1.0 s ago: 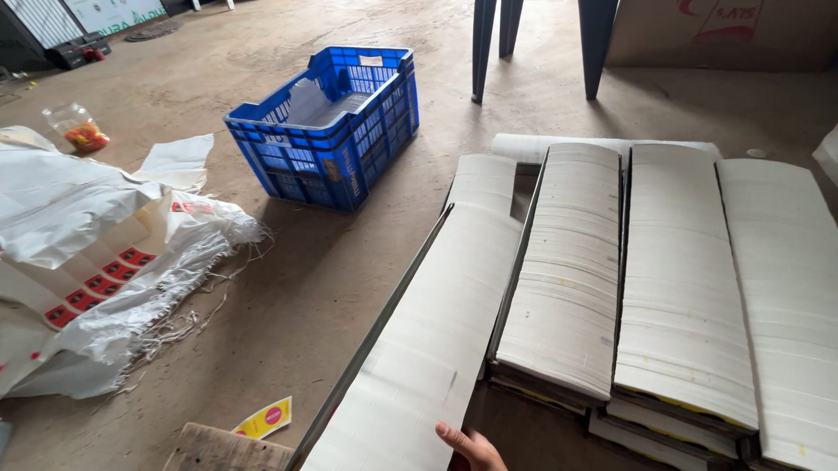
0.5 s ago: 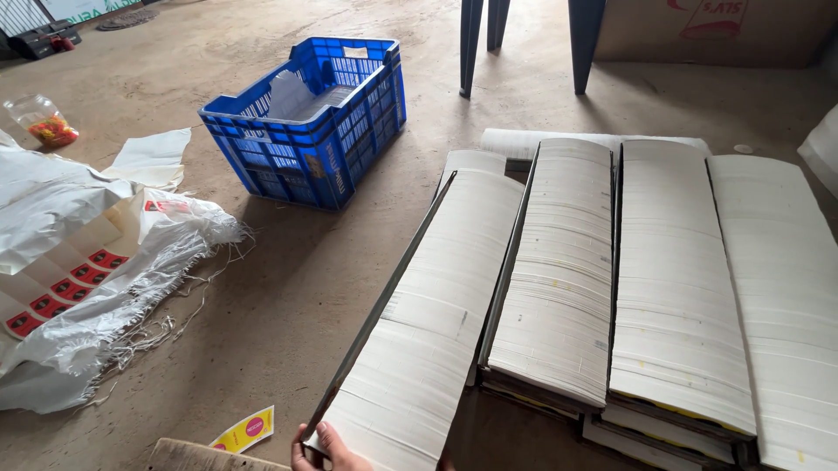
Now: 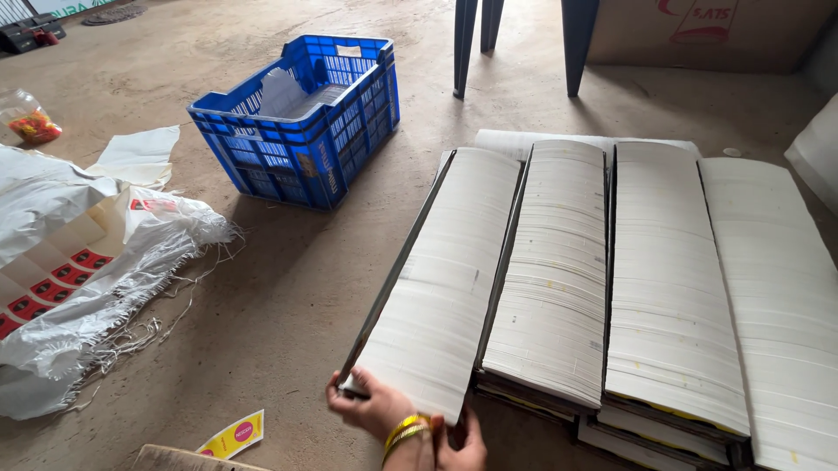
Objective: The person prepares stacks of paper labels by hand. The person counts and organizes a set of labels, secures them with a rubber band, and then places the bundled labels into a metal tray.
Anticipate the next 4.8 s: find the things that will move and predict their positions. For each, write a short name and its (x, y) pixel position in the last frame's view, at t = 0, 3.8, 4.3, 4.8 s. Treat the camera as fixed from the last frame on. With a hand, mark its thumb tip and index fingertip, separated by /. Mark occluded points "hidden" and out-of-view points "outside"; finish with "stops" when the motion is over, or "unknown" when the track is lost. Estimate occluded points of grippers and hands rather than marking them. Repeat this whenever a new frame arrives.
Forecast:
metal tray filled with labels: (439, 281) (553, 338) stops

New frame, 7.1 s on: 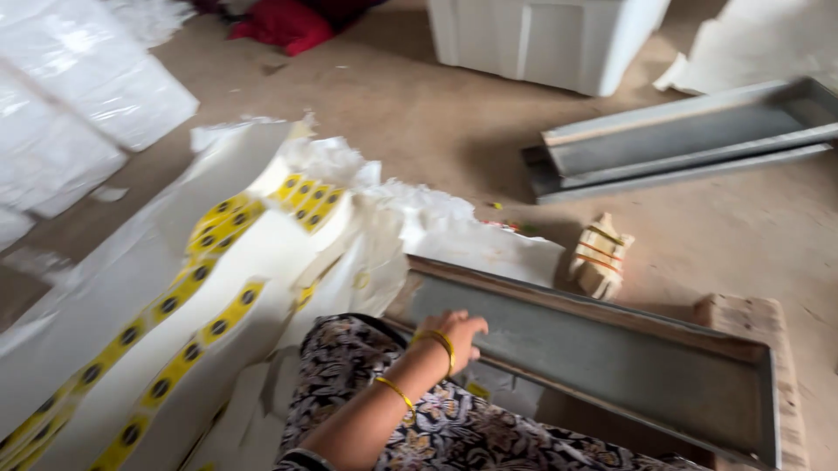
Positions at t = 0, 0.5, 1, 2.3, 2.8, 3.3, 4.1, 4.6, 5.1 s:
small stack of yellow paper labels: hidden (276, 309) (276, 309) (297, 306) (293, 317) (285, 323) (286, 315) (324, 364) (333, 384)
left hand: (477, 353)/(482, 332) (387, 391)/(386, 355) (278, 298)/(266, 290) (273, 308)/(261, 287) (241, 334)/(234, 319) (230, 345)/(233, 330) (228, 321)/(212, 283) (252, 359)/(256, 341) (206, 402)/(249, 362)

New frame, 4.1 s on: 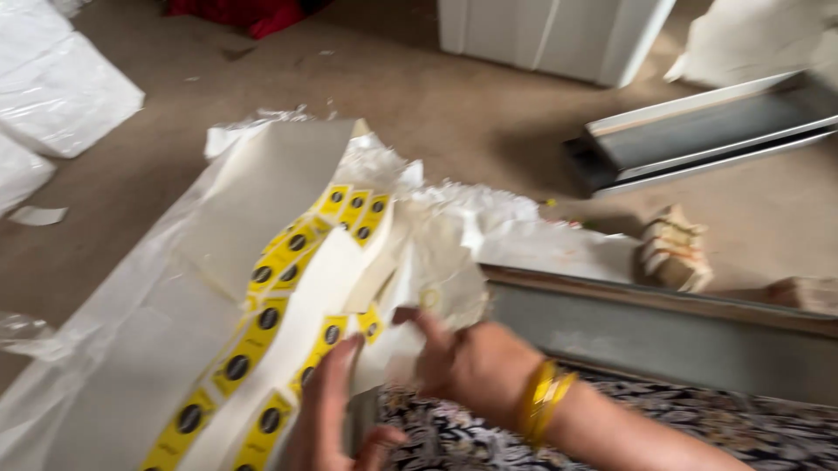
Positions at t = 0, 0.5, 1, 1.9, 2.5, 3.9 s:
small stack of yellow paper labels: (390, 362) (449, 417) (455, 435) (475, 416) (445, 403) (646, 405)
left hand: (364, 404)/(328, 352) (400, 447)/(399, 421) outside/(373, 439) (452, 396)/(434, 371) (418, 421)/(438, 383) (640, 383)/(661, 374)
right hand: (421, 391)/(420, 358) (502, 442)/(477, 387) (499, 437)/(471, 400) (530, 378)/(474, 371) (496, 424)/(477, 376) outside

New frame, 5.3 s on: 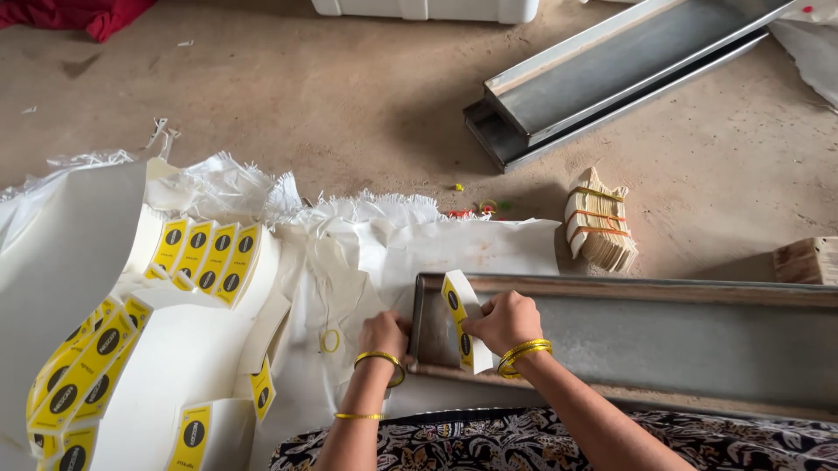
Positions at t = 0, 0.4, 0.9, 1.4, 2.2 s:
empty metal tray with rusty rim: (642, 343) (646, 346) (660, 346) stops
small stack of yellow paper labels: (466, 321) (448, 343) stops
left hand: (404, 335)/(407, 332) (432, 353)/(422, 350) (424, 398)/(431, 321) (432, 403)/(438, 323) (451, 338)/(431, 316)
right hand: (465, 329)/(481, 321) (441, 351)/(470, 340) (450, 350)/(453, 304) (455, 361)/(459, 304) (457, 360)/(469, 315)

